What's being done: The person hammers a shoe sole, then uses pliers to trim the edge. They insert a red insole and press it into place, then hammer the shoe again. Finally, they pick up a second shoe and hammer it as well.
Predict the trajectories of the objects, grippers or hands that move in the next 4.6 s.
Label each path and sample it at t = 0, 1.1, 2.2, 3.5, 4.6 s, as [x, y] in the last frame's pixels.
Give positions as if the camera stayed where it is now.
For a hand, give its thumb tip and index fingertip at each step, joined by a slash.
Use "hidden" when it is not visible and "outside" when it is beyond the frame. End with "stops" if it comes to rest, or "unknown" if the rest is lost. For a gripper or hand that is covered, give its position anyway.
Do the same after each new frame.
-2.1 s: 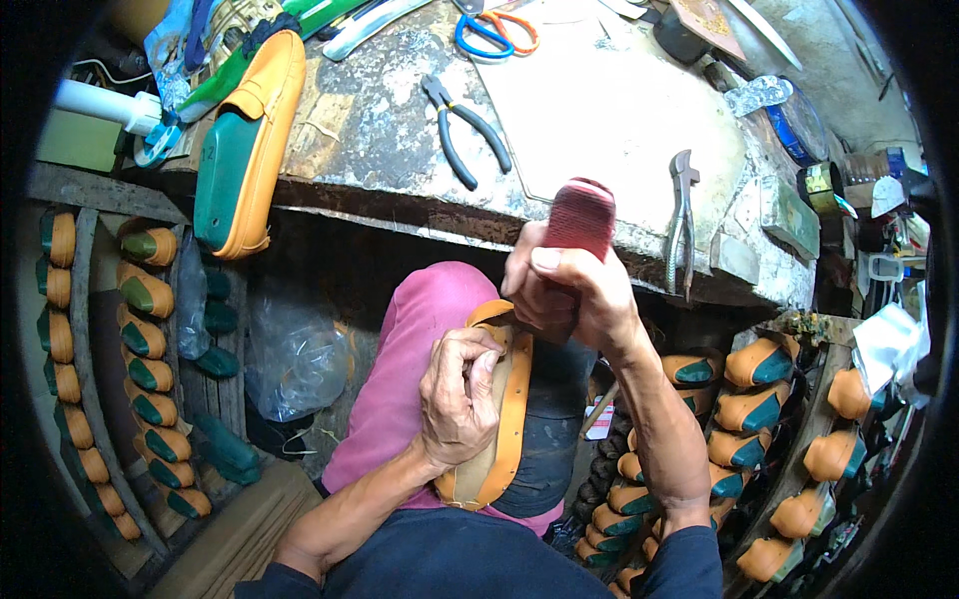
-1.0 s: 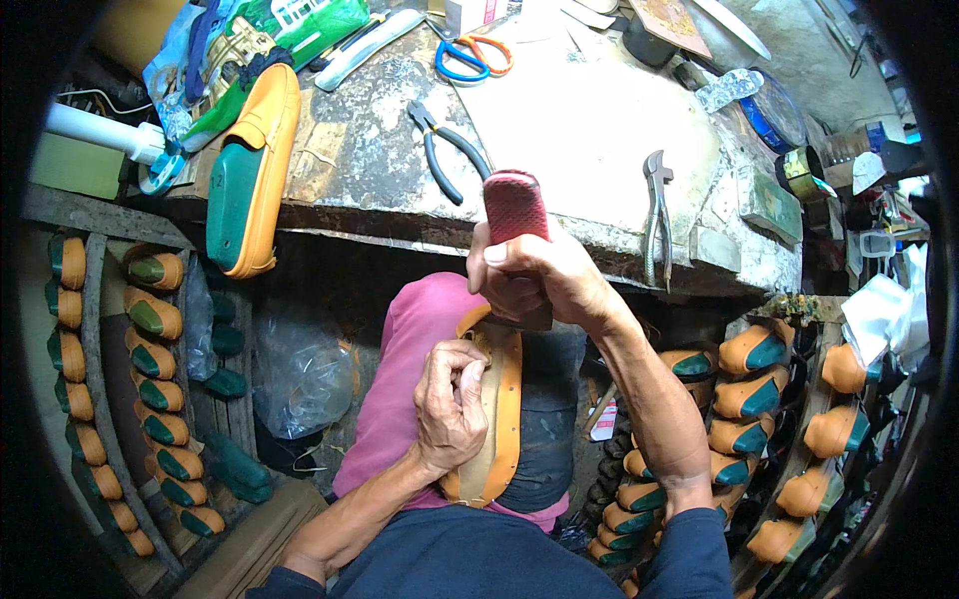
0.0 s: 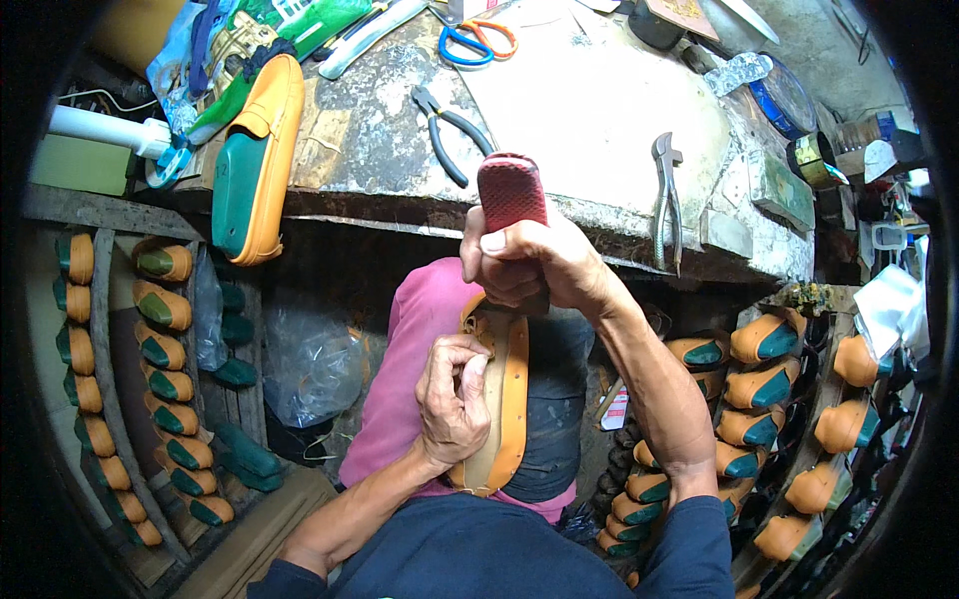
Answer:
red-handled leather knife: [515, 225] [485, 235] [501, 226] [716, 319] [654, 278]
left hand: [475, 359]/[475, 357] [484, 378]/[477, 373] [489, 382]/[484, 381] [433, 327]/[432, 308] [482, 287]/[480, 287]
right hand: [490, 244]/[479, 272] [466, 262]/[465, 284] [486, 264]/[480, 276] [708, 301]/[664, 299] [625, 248]/[571, 260]

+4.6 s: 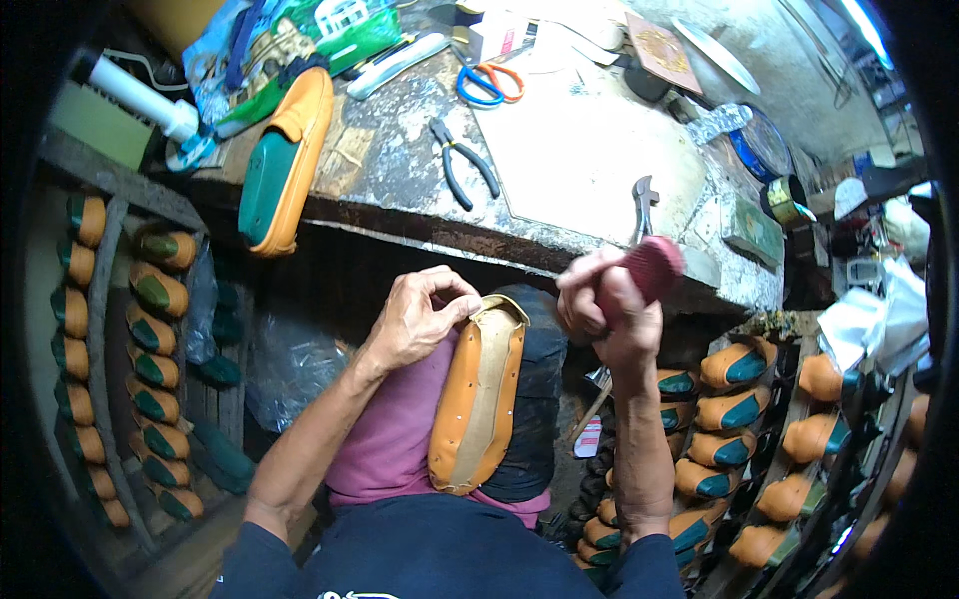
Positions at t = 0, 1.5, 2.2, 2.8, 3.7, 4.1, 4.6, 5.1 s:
red-handled leather knife: [626, 291] [584, 334] [655, 221] [546, 272] [552, 294] [528, 290] [547, 288] [565, 289]
left hand: [476, 300]/[473, 301] [453, 301]/[461, 296] [475, 343]/[491, 286] [485, 310]/[503, 299] [494, 310]/[489, 307] [490, 309]/[483, 304] [486, 315]/[486, 308] [472, 356]/[473, 317]
right hand: [603, 264]/[558, 275] [603, 295]/[540, 295] [636, 214]/[644, 217] [511, 268]/[493, 270] [521, 312]/[530, 291] [519, 313]/[526, 287] [536, 300]/[546, 283] [610, 252]/[562, 258]

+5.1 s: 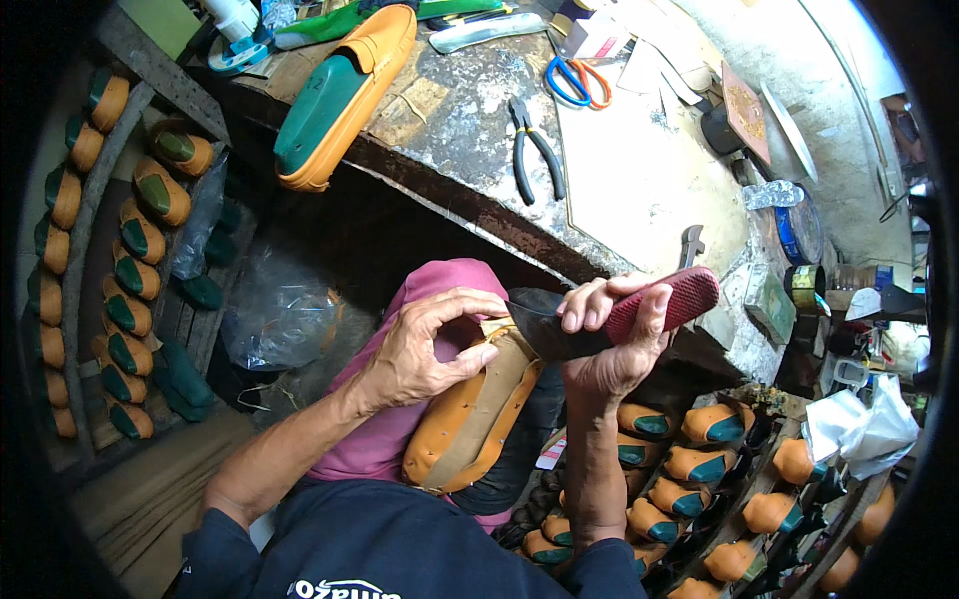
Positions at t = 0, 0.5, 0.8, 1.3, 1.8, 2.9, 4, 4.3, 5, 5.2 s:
red-handled leather knife: [614, 317] [599, 291] [611, 272] [605, 279] [587, 259] [620, 301] [608, 282] [566, 284] [621, 297] [612, 288]
left hand: [492, 355]/[503, 315] [490, 353]/[503, 313] [493, 360]/[509, 316] [492, 360]/[510, 315] [489, 361]/[511, 316] [498, 359]/[517, 319] [499, 367]/[520, 321] [495, 362]/[515, 320] [504, 371]/[526, 325] [502, 371]/[524, 325]
right hand: [668, 295]/[619, 286] [634, 242]/[589, 259] [629, 217]/[589, 247] [611, 233]/[577, 261] [541, 240]/[544, 267] [629, 257]/[597, 294] [572, 264]/[572, 288] [529, 300]/[520, 277] [611, 266]/[594, 287] [594, 260]/[583, 284]

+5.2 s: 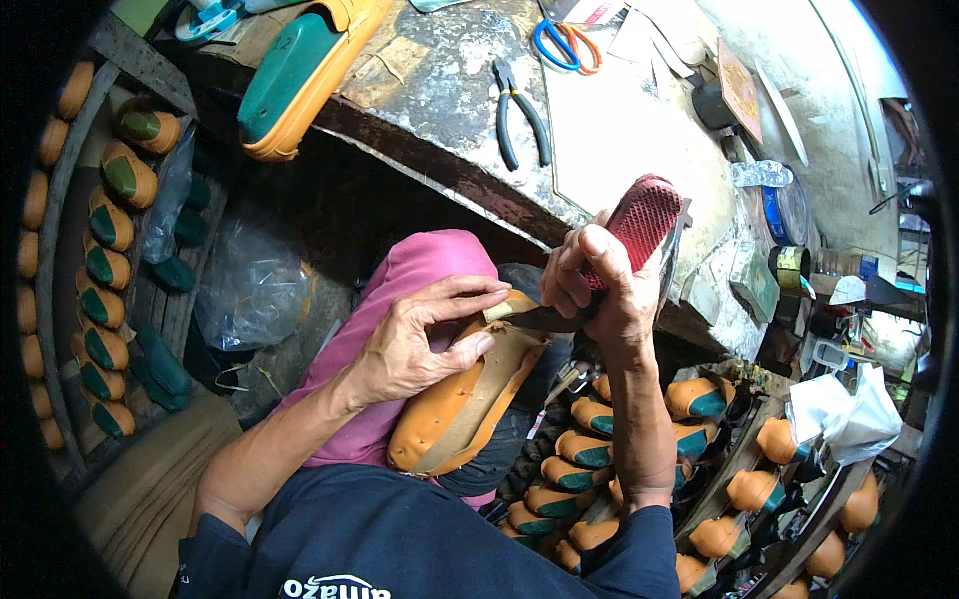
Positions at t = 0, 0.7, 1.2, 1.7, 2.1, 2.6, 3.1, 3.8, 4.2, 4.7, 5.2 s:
tan leather loafer on a green last: [463, 389] [459, 386] [457, 388] [472, 399] [482, 406] [471, 396] [480, 396] [483, 388] [484, 387] [484, 397] [464, 395]
red-handled leather knife: [604, 262] [567, 290] [695, 375] [633, 405] [662, 406] [723, 375] [594, 429] [604, 408] [616, 390] [607, 387] [658, 341]
left hand: [485, 347]/[508, 298] [481, 340]/[503, 295] [466, 314]/[487, 281] [462, 294]/[466, 277] [381, 211]/[382, 237] [461, 306]/[469, 280] [485, 320]/[492, 293] [481, 329]/[498, 306] [479, 328]/[499, 304] [478, 325]/[493, 301] [457, 303]/[459, 285]
right hand: [586, 233]/[572, 257] [507, 315]/[491, 282] [656, 341]/[652, 358] [587, 380]/[582, 391] [627, 370]/[621, 375] [719, 344]/[711, 326] [571, 402]/[584, 374] [584, 396]/[593, 356] [589, 367]/[586, 338] [543, 374]/[584, 319] [634, 335]/[669, 315]

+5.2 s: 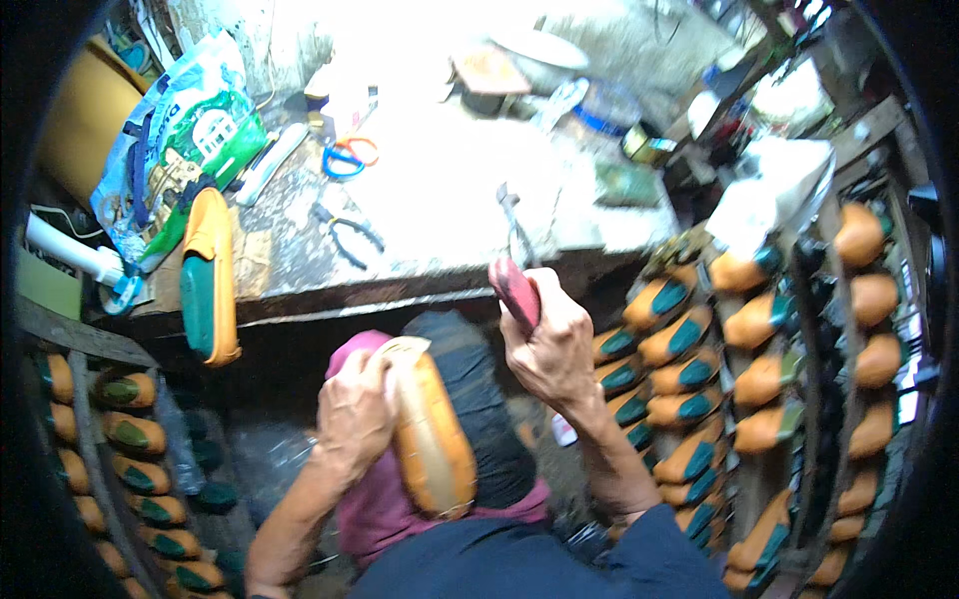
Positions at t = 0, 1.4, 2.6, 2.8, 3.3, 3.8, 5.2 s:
tan leather loafer on a green last: [430, 428] [427, 442] [427, 438] [409, 412] [417, 440] [422, 434] [436, 458]
red-handled leather knife: [517, 299] [570, 196] stops
wooden-handled cobbler's hammer: [546, 388] [546, 388] [546, 388] [546, 388] [546, 388] [547, 379] [512, 445]
left hand: [393, 376]/[387, 364] [416, 368]/[406, 351] [434, 388]/[393, 333] [441, 439]/[349, 311] [440, 476]/[358, 373] [445, 490]/[364, 414] [387, 418]/[446, 414]
right hand: [509, 308]/[522, 275] [430, 364]/[419, 353] [484, 379]/[477, 369] [532, 389]/[525, 383] [543, 376]/[551, 366] [543, 374]/[548, 380] [535, 401]/[522, 437]

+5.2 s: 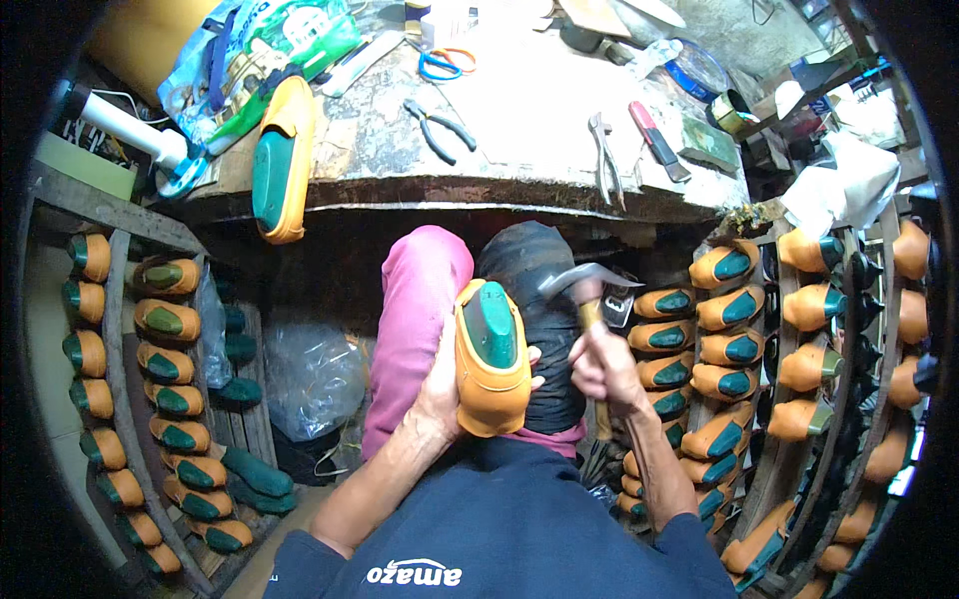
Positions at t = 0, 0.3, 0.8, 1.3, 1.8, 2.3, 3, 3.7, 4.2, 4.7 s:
tan leather loafer on a green last: [491, 358] [485, 345] [497, 334] [504, 333] [494, 338] [476, 317] [488, 320] stops
wooden-handled cobbler's hammer: [593, 332] [580, 341] [560, 267] [425, 66] [619, 175] [673, 291] [596, 225] [492, 125] [519, 88] [604, 246]
left hand: [447, 311]/[508, 318] [447, 306]/[507, 312] [502, 328]/[480, 300] [524, 338]/[476, 300] [492, 326]/[477, 301] [474, 319]/[479, 309] [506, 333]/[494, 313] [512, 330]/[505, 317] [512, 333]/[504, 316] [503, 346]/[501, 319]
right hand: [597, 323]/[576, 359] [592, 340]/[571, 366] [591, 319]/[584, 340] [565, 271]/[589, 265] [551, 267]/[571, 260] [602, 326]/[583, 347] [571, 297]/[556, 325] [574, 288]/[589, 277] [584, 269]/[598, 278] [590, 339]/[586, 353]

